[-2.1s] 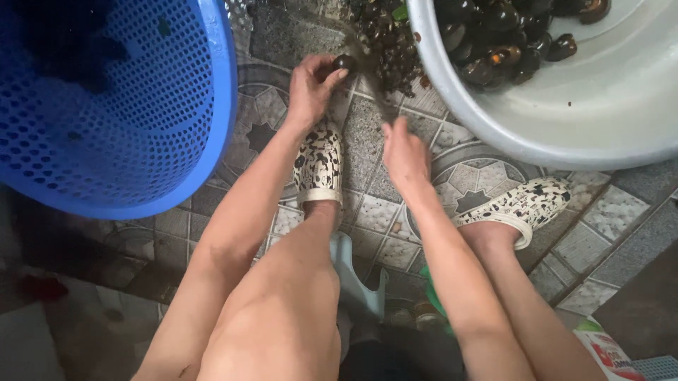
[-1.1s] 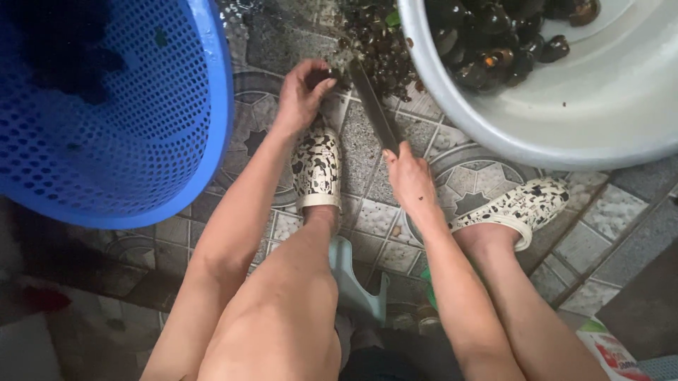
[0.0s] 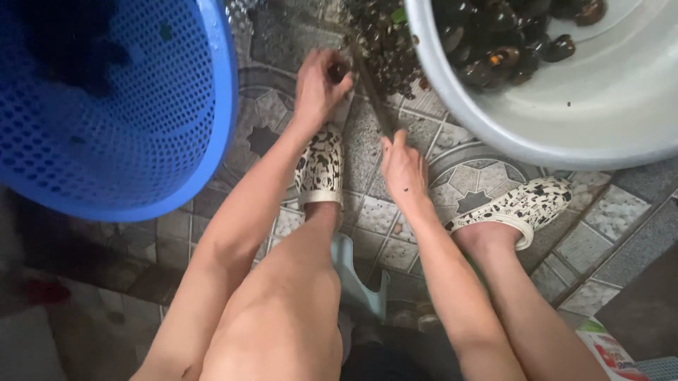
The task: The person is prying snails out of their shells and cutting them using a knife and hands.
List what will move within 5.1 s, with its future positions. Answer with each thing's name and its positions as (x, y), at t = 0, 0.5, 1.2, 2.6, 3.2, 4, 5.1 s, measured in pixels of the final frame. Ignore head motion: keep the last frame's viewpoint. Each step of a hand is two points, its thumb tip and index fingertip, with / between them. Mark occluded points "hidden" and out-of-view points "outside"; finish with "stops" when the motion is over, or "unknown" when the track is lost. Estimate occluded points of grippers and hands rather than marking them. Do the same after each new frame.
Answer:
cleaver with black handle: (377, 102) (382, 118) (390, 116) (399, 120) (397, 106) (393, 120) (390, 101)
dark snail: (337, 71) (370, 64) (335, 37) (384, 35) hidden hidden hidden
left hand: (346, 78)/(337, 63) (360, 65)/(369, 51) (326, 52)/(329, 29) (374, 37)/(378, 8) outside (144, 17)/outside (342, 88)/(341, 67)
right hand: (384, 142)/(396, 138) (382, 139)/(393, 141) (399, 149)/(411, 149) (398, 146)/(412, 144) (400, 142)/(412, 149) (398, 150)/(412, 151) (396, 134)/(407, 135)

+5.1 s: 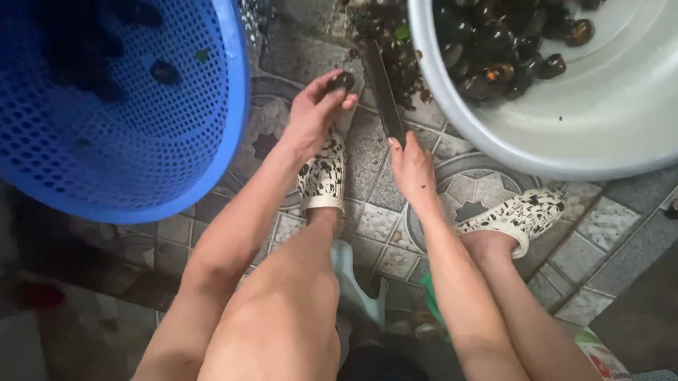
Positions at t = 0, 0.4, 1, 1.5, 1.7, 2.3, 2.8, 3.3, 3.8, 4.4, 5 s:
cleaver with black handle: (388, 108) (383, 104) (379, 101) (382, 96) (378, 104) (384, 128) (380, 129) (378, 126) (375, 124) (393, 123) (374, 125)
dark snail: (164, 73) (164, 73) (164, 73) (164, 73) (164, 73) (164, 73) (164, 73) (164, 73) (164, 73) (164, 73) (177, 81)
left hand: (343, 93)/(343, 73) (353, 83)/(346, 71) (349, 81)/(342, 76) (346, 86)/(341, 81) (341, 91)/(337, 84) (346, 93)/(342, 82) (348, 92)/(340, 87) (351, 94)/(343, 78) (343, 94)/(339, 80) (355, 55)/outside (173, 74)/(165, 68)
right hand: (393, 140)/(403, 142) (390, 136)/(402, 139) (388, 133)/(399, 135) (388, 135)/(400, 133) (388, 139)/(397, 141) (397, 159)/(410, 159) (398, 165)/(404, 157) (387, 157)/(398, 157) (384, 156)/(396, 155) (394, 154)/(404, 154) (379, 155)/(390, 153)

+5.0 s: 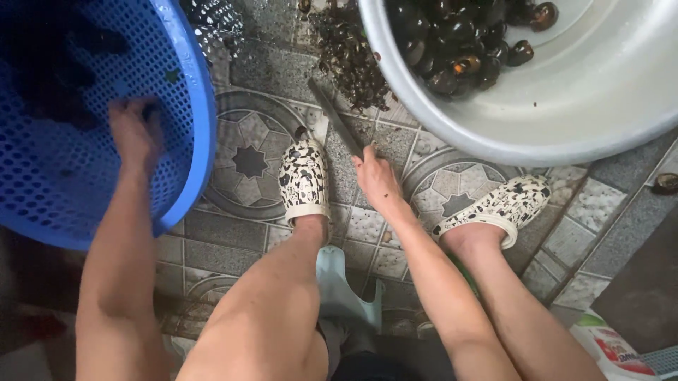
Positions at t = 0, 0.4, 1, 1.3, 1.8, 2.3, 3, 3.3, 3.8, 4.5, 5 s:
cleaver with black handle: (342, 129) (344, 124) (342, 145) (342, 145) (342, 145) (342, 145) (342, 145) (342, 145) (342, 145) (352, 128) (360, 121)
dark snail: (149, 110) (285, 137) (290, 104) (290, 97) (289, 85) (289, 85) (289, 85) (289, 85) (298, 81) (305, 77) (316, 83)
dark snail: hidden hidden hidden hidden (439, 45) (434, 48) (421, 59) (419, 54) (441, 45) hidden hidden
left hand: (145, 103)/(137, 98) (303, 138)/(295, 114) (308, 103)/(289, 72) (347, 74)/(339, 41) (423, 62)/(419, 17) (402, 54)/(408, 37) (403, 69)/(407, 50) (390, 60)/(395, 46) (361, 43)/(364, 31) (304, 88)/(301, 63) (306, 92)/(309, 85)
right hand: (355, 157)/(366, 154) (375, 139)/(393, 137) (490, 6)/outside (470, 23)/outside (438, 73)/(450, 33) (415, 80)/(446, 45) (414, 82)/(427, 51) (399, 76)/(424, 52) (431, 70)/(424, 34) (364, 169)/(383, 144) (370, 154)/(379, 147)

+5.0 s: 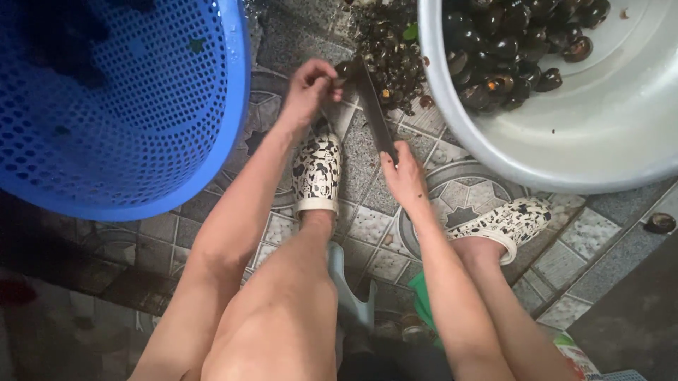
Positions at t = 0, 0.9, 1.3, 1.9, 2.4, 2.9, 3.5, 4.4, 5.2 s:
cleaver with black handle: (377, 119) (382, 108) (374, 101) (381, 87) (374, 99) (370, 96) (371, 106) (382, 121) (396, 108)
left hand: (328, 81)/(333, 74) (354, 93)/(346, 82) (354, 87)/(344, 78) (354, 85)/(341, 81) (355, 88)/(341, 81) (347, 94)/(335, 86) (350, 73)/(339, 50) (339, 79)/(338, 46) (331, 76)/(340, 61)
right hand: (384, 153)/(393, 148) (392, 153)/(399, 154) (384, 139)/(391, 143) (386, 128)/(395, 132) (381, 130)/(387, 134) (377, 129)/(385, 135) (383, 142)/(391, 146) (396, 158)/(406, 160) (405, 157)/(416, 133)

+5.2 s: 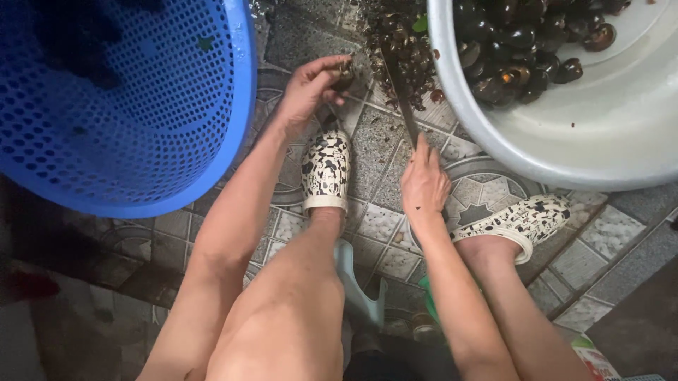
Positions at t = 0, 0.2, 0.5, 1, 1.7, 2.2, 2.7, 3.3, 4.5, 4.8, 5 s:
cleaver with black handle: (405, 106) (405, 114) (405, 113) (404, 113) (396, 88) (396, 88) (396, 88) (396, 88) (397, 119) (391, 106) (364, 115)
dark snail: (344, 74) (346, 77) (348, 85) (343, 86) (370, 110) (373, 114) (371, 117) (354, 103) hidden hidden hidden
left hand: (338, 74)/(347, 58) (335, 80)/(350, 60) (344, 77)/(359, 75) (339, 70)/(358, 77) (372, 128)/(385, 89) (379, 133)/(387, 95) (375, 136)/(387, 100) (359, 121)/(361, 87) outside outside (181, 2)/outside
right hand: (414, 155)/(425, 131) (410, 160)/(431, 128) (406, 157)/(430, 127) (405, 156)/(430, 126) (382, 111)/(387, 99) (392, 115)/(394, 106) (383, 116)/(389, 106) (398, 112)/(401, 102) (400, 166)/(415, 130) (399, 153)/(415, 135) (384, 142)/(391, 135)

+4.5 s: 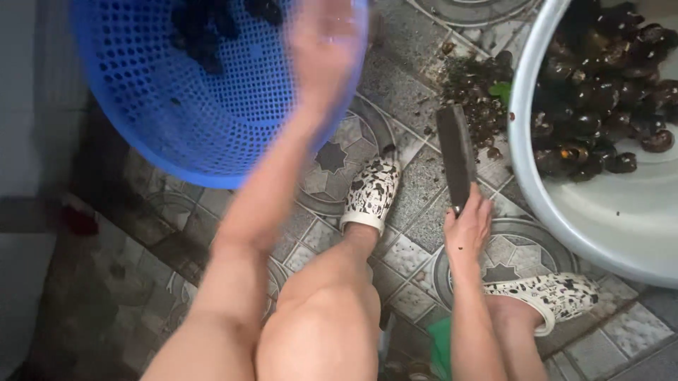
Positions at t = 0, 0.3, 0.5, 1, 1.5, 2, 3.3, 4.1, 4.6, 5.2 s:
cleaver with black handle: (459, 169) (456, 156) (429, 158) (465, 142) (457, 139) (453, 142) (455, 156) (445, 149) (464, 145) (455, 142)
dark snail: hidden hidden (290, 20) (441, 117) (436, 117) (431, 120) (573, 117) hidden hidden hidden
dark snail: hidden hidden hidden (284, 60) (284, 60) (284, 60) (284, 60) (290, 48) (441, 126) (436, 124)
left hand: (360, 8)/(355, 4) (283, 8)/outside (302, 26)/(291, 6) (429, 120)/(437, 105) (435, 122)/(428, 114) (437, 125)/(429, 117) (516, 102)/(511, 51) (267, 16)/(286, 24) (427, 116)/(437, 109) (438, 130)/(433, 112)
right hand: (448, 213)/(473, 184) (450, 201)/(470, 188) (440, 187)/(448, 182) (460, 183)/(461, 188) (456, 178)/(463, 182) (450, 177)/(455, 181) (450, 178)/(455, 181) (446, 184)/(454, 184) (457, 182)/(461, 186) (451, 179)/(459, 183)

